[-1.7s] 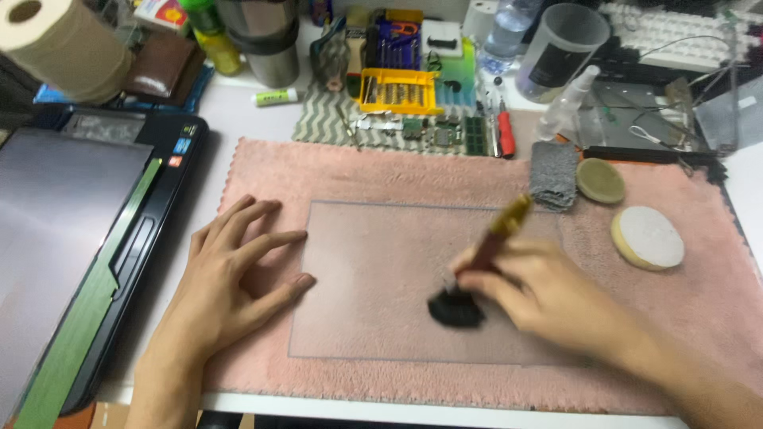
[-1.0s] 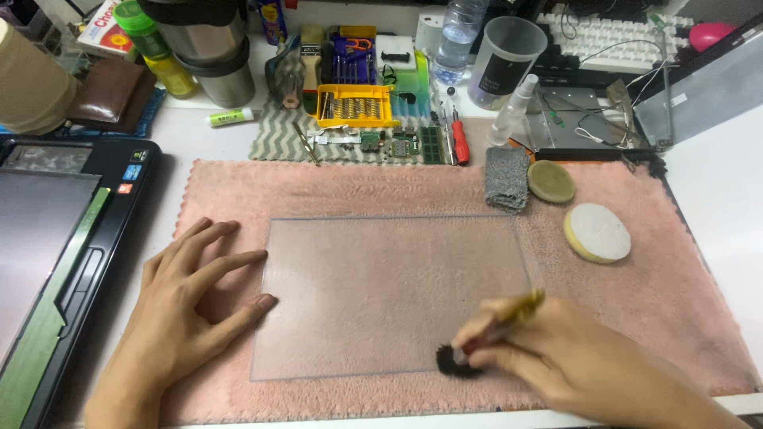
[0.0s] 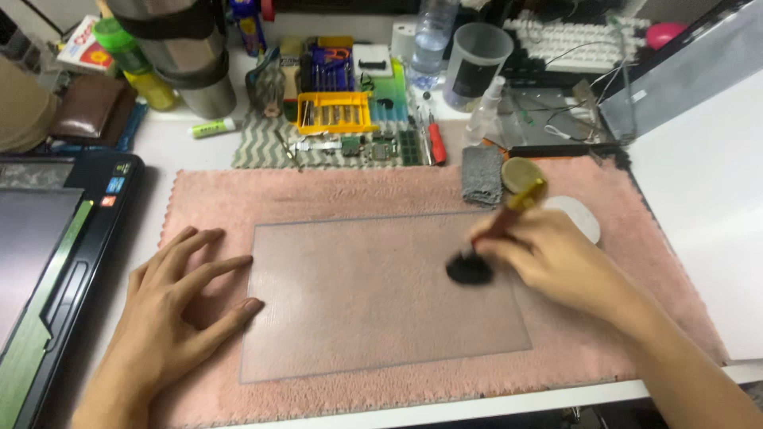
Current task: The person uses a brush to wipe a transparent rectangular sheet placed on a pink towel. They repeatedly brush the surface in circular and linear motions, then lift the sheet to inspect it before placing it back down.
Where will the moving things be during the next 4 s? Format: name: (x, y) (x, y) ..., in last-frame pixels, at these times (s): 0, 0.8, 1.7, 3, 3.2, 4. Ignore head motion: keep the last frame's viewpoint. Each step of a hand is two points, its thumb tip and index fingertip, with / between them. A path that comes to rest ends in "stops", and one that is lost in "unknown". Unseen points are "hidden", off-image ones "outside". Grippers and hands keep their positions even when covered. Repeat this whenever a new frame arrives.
red and gold brush with black bristles: (497, 230) (518, 226) (322, 218) (274, 175) (276, 181) (278, 181)
left hand: (254, 314)/(250, 265) (254, 310)/(249, 264) (253, 308)/(242, 259) (203, 267)/(197, 263) (184, 270)/(195, 268) (191, 164)/(189, 182)
right hand: (483, 245)/(467, 248) (501, 245)/(492, 256) (301, 249)/(297, 237) (250, 209)/(283, 224) (251, 217)/(274, 230) (261, 215)/(279, 226)

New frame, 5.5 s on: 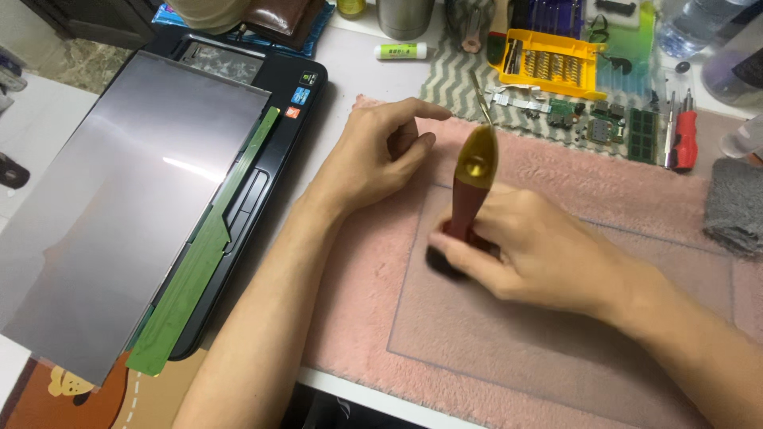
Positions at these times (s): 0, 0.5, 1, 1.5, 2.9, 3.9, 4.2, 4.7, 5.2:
red and gold brush with black bristles: (463, 209) (471, 256) (453, 271) (444, 315) (498, 333) (497, 264) (499, 240) (504, 183) (522, 165)
left hand: (424, 140)/(446, 125) (427, 133)/(445, 123) (410, 132)/(444, 91) (402, 133)/(437, 79) (416, 128)/(434, 77) (410, 141)/(442, 97) (417, 127)/(441, 96) (423, 123)/(442, 100) (406, 137)/(439, 103)
right hand: (435, 247)/(450, 255) (422, 289)/(408, 269) (420, 292)/(441, 294) (396, 351)/(393, 344) (449, 363)/(447, 359) (453, 300)/(446, 286) (450, 280)/(435, 264) (468, 215)/(468, 208) (461, 206)/(468, 223)

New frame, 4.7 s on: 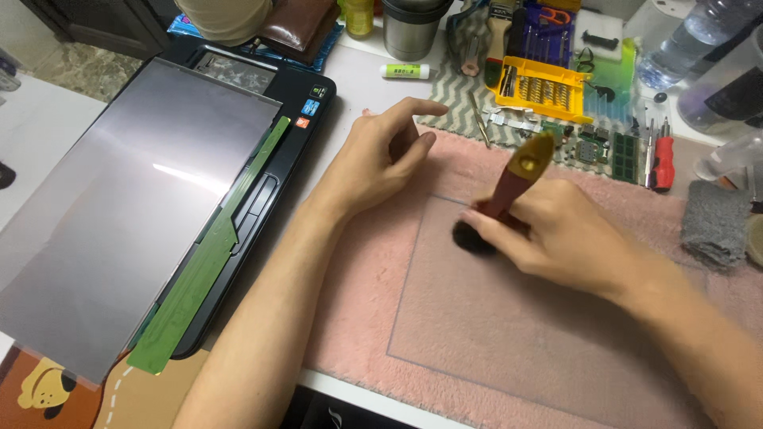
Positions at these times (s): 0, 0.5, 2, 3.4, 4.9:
red and gold brush with black bristles: (503, 195) (520, 179) (564, 187) (603, 262) (524, 327)
left hand: (428, 138)/(447, 117) (411, 150)/(444, 120) (437, 132)/(444, 134) (417, 157)/(440, 145) (421, 153)/(431, 148)
right hand: (470, 224)/(469, 218) (463, 215)/(468, 233) (517, 214)/(513, 216) (540, 285)/(515, 268) (486, 358)/(469, 358)

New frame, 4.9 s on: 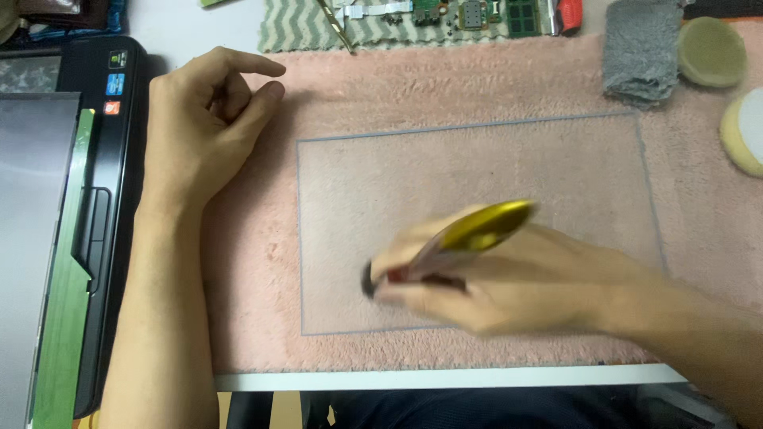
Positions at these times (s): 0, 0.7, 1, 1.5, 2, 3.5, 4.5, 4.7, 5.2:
red and gold brush with black bristles: (436, 251) (425, 319) (423, 314) (425, 280) (458, 197) (498, 127) (510, 80) (538, 44) (547, 72)
left hand: (272, 89)/(277, 78) (265, 94)/(278, 73) (266, 95)/(278, 72) (266, 87)/(275, 72) (254, 60)/(275, 62) (251, 62)/(271, 58) (253, 93)/(263, 44) (256, 92)/(265, 43) (258, 80)/(265, 51)
right hand: (393, 304)/(391, 302) (388, 347)/(396, 341) (402, 314)/(412, 320) (424, 320)/(453, 329) (425, 235)/(423, 239) (432, 192)/(420, 191) (437, 143)/(424, 141) (464, 108)/(459, 115) (480, 149)/(472, 154)

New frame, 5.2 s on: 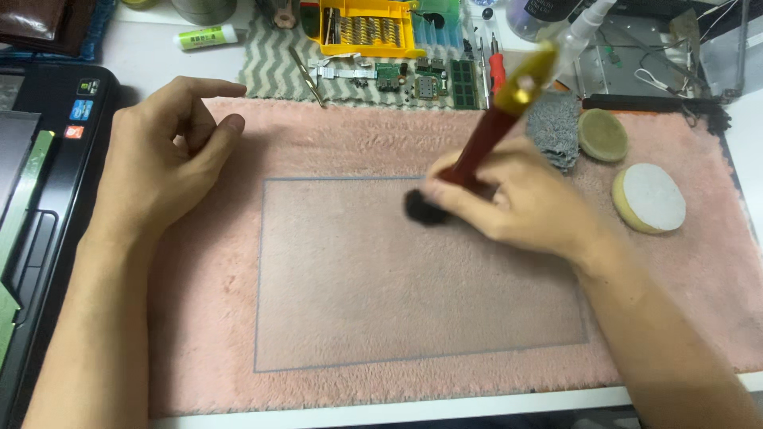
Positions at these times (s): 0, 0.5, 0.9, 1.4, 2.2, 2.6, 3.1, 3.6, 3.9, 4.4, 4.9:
red and gold brush with black bristles: (482, 141) (478, 152) (470, 196) (485, 189) (479, 216) (480, 238) (480, 257) (493, 251) (496, 261) (489, 299) (508, 288)
left hand: (231, 122)/(241, 98) (232, 124)/(246, 105) (235, 126)/(246, 105) (229, 110)/(248, 105) (221, 129)/(242, 94) (233, 115)/(243, 99) (221, 108)/(239, 85) (231, 123)/(247, 87) (222, 134)/(248, 100) (231, 131)/(251, 112) (236, 113)/(249, 111)
right hand: (429, 198)/(423, 202) (421, 191)/(411, 196) (423, 235)/(410, 231) (442, 213)/(439, 220) (429, 250)/(419, 251) (435, 271)/(421, 269) (445, 293)/(452, 309) (455, 271)/(447, 282) (461, 279)/(470, 293) (449, 325)/(461, 338) (478, 310)/(493, 327)

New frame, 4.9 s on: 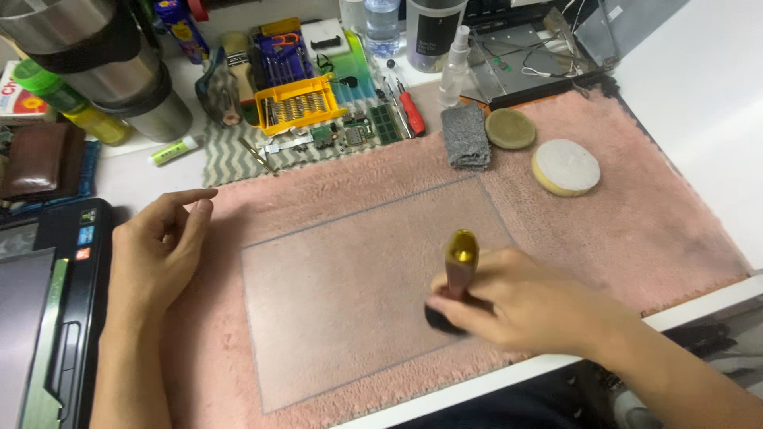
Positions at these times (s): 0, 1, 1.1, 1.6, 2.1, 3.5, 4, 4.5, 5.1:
red and gold brush with black bristles: (457, 281) (474, 268) (475, 246) (471, 239) (452, 217) (458, 151) (478, 157) (493, 172) (512, 222)
right hand: (435, 307)/(456, 319) (451, 301)/(455, 307) (449, 267)/(459, 273) (434, 266)/(425, 263) (428, 244)/(435, 249) (427, 169)/(464, 183) (430, 173)/(466, 196) (457, 187)/(493, 209) (456, 237)/(485, 259)

